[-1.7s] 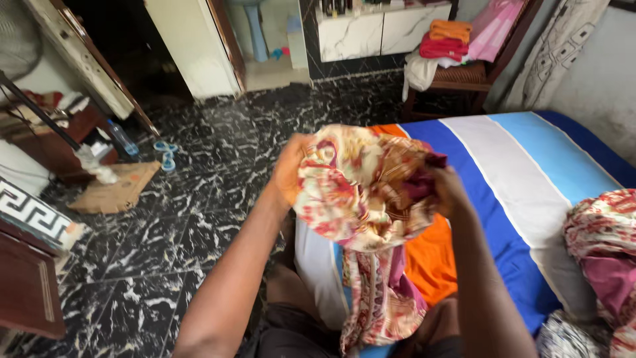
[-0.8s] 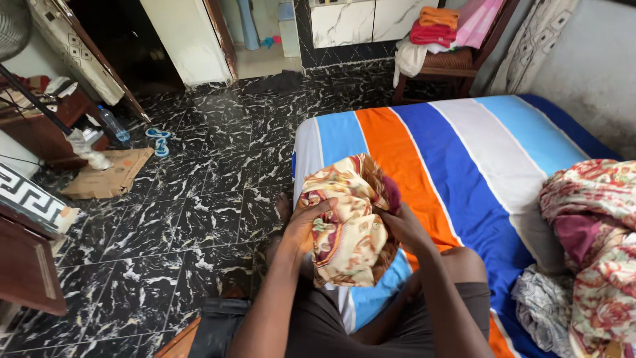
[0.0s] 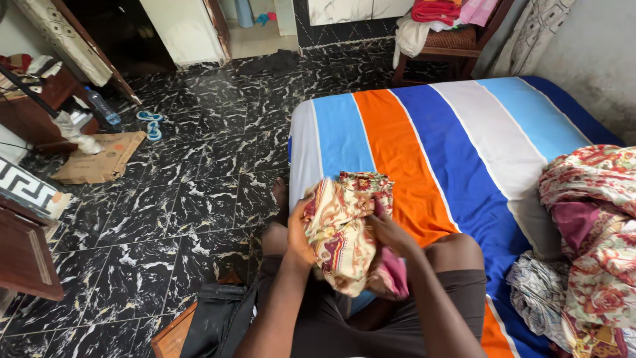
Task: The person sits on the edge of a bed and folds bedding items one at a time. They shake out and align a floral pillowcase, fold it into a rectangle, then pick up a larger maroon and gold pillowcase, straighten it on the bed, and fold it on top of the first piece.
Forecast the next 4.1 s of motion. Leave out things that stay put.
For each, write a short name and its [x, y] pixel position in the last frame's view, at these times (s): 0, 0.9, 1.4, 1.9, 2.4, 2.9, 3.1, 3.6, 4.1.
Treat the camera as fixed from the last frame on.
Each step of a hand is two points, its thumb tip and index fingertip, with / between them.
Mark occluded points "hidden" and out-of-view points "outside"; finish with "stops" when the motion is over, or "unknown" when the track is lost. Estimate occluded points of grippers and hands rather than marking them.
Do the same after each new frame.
maroon and gold patterned pillowcase: [348, 235] [338, 218] [346, 219] [331, 200] [341, 197] [340, 204] [338, 197] [343, 203] [352, 198]
left hand: [309, 203]/[330, 196] [329, 200]/[334, 192] [327, 217]/[310, 183] [321, 145]/[331, 151] [327, 160]/[316, 160] [312, 166]/[315, 162] [313, 175]/[315, 172] [337, 172]/[332, 169] [337, 166]/[343, 168]
right hand: [366, 211]/[358, 210] [351, 195]/[348, 181] [357, 196]/[351, 179] [342, 165]/[350, 147] [381, 169]/[366, 166] [376, 180]/[369, 181] [359, 180]/[370, 172] [367, 181]/[351, 182] [384, 177]/[382, 176]

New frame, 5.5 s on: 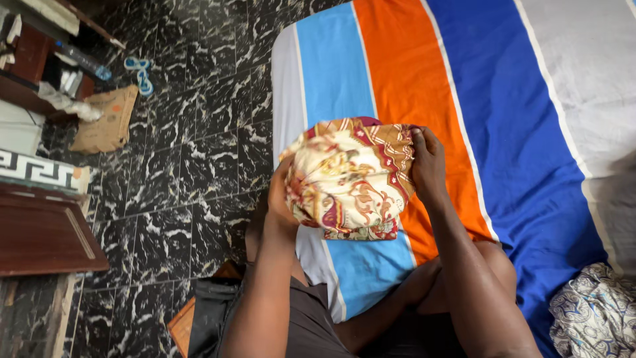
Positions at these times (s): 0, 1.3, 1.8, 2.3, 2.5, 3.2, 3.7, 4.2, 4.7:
maroon and gold patterned pillowcase: [348, 175] [329, 179] [330, 180] [333, 184] [334, 178] [334, 185] [331, 177] stops
left hand: [292, 162]/[314, 153] [326, 191]/[327, 191] [340, 221]/[330, 203] [323, 220]/[302, 192] [352, 220]/[340, 200] [304, 185]/[313, 177] [331, 197]/[322, 188] [322, 193]/[320, 183] [330, 208]/[335, 189]
right hand: [412, 132]/[403, 137] [346, 205]/[339, 204] [343, 193]/[341, 192] [363, 162]/[352, 162] [349, 175]/[348, 172] [346, 189]/[350, 184] [347, 186]/[345, 169] [348, 186]/[342, 185] [369, 170]/[352, 163]

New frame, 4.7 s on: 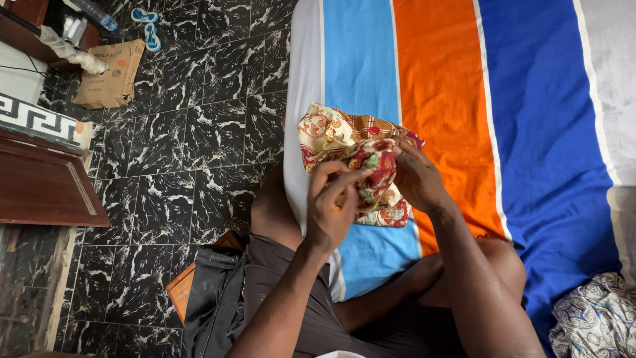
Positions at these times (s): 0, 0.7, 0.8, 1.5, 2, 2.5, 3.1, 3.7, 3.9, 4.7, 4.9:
maroon and gold patterned pillowcase: [358, 154] [359, 154] [359, 153] [351, 157] [350, 155] [339, 162] [357, 160] [342, 161] [332, 157] [343, 162] [341, 163]
left hand: [357, 184]/[365, 165] [378, 186]/[368, 175] [368, 178]/[361, 172] [319, 174]/[313, 163] [372, 171]/[364, 156] [317, 166]/[314, 160] [359, 185]/[352, 180] [308, 152]/[313, 155] [326, 157]/[326, 162] [332, 134]/[322, 141] [345, 159]/[335, 154]
right hand: [399, 149]/[381, 140] [387, 149]/[374, 151] [382, 157]/[375, 153] [411, 142]/[427, 132] [399, 152]/[395, 133] [370, 193]/[370, 174] [392, 163]/[392, 143] [396, 152]/[395, 136] [379, 170]/[373, 150] [375, 184]/[361, 175] [378, 176]/[367, 149]

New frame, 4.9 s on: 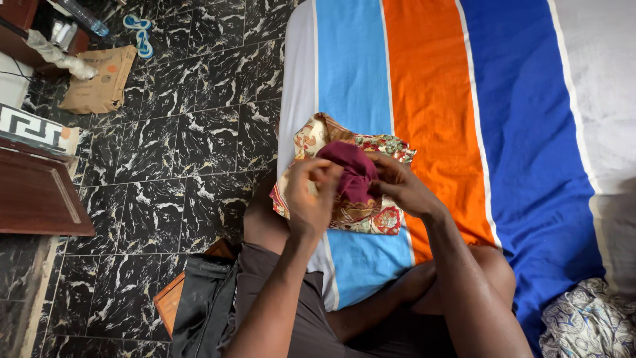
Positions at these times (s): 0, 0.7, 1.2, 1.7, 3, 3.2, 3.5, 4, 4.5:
maroon and gold patterned pillowcase: [333, 171] [335, 170] [377, 169] [391, 161] [376, 88] [372, 96] [378, 104] [377, 109] [382, 98]
left hand: [338, 167]/[327, 162] [344, 184]/[341, 178] [349, 217]/[339, 197] [274, 145]/[273, 141] [350, 131]/[356, 130] [321, 103]/[339, 106] [329, 95]/[339, 90] [409, 186]/[397, 147] [395, 141]/[396, 134]
right hand: [369, 184]/[358, 157] [383, 168]/[382, 158] [476, 133]/[484, 134] [607, 81]/[601, 93] [441, 106]/[448, 88] [446, 97]/[449, 78] [399, 142]/[402, 128] [434, 78]/[435, 62] [438, 160]/[437, 128]

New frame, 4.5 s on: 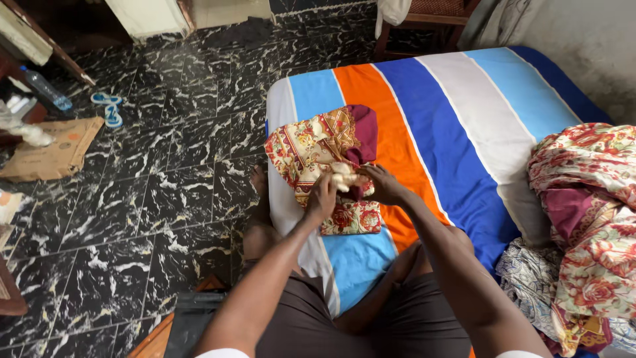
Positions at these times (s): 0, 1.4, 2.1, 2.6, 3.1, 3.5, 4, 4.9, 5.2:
maroon and gold patterned pillowcase: [323, 151] [338, 179] [350, 181] [355, 189] [356, 201] [353, 214] [333, 188] [325, 176] [318, 155]
left hand: [334, 181]/[333, 178] [308, 229]/[305, 213] [332, 251]/[310, 225] [300, 257]/[301, 247] [306, 304]/[313, 284] [280, 314]/[287, 300] [258, 210]/[264, 210] [257, 153]/[250, 150] [247, 125]/[251, 120]
right hand: [363, 192]/[360, 169] [433, 199]/[428, 179] [446, 202]/[446, 184] [469, 214]/[466, 213] [477, 228]/[471, 227] [466, 272]/[448, 254] [426, 168]/[421, 170] [357, 134]/[361, 140] [365, 114]/[368, 119]

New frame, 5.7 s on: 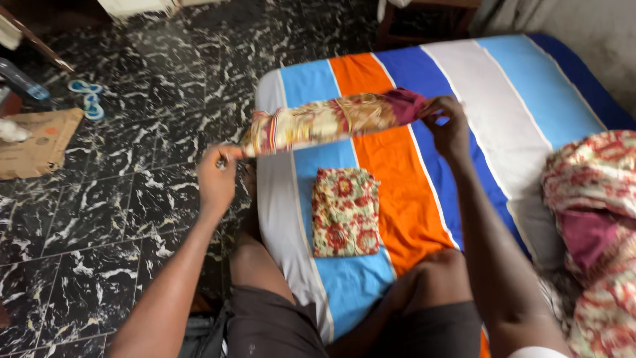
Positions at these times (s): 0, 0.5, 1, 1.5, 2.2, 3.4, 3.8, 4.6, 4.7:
maroon and gold patterned pillowcase: [333, 121] [325, 164] [322, 163] [327, 158] [325, 162] [320, 166] [324, 163] [319, 167] [317, 166]
left hand: [232, 158]/[235, 155] [318, 218]/[323, 207] [381, 181]/[379, 178] [363, 171]/[363, 169] [360, 175]/[361, 174] [373, 183]/[369, 182] [371, 180]/[372, 181] stops
right hand: [420, 118]/[421, 115] [402, 180]/[400, 178] [394, 186]/[394, 187] [384, 173]/[382, 175] [374, 184]/[376, 179] [380, 178]/[376, 178] [378, 178]/[384, 180] [381, 184]/[384, 188] [381, 185]/[389, 185]

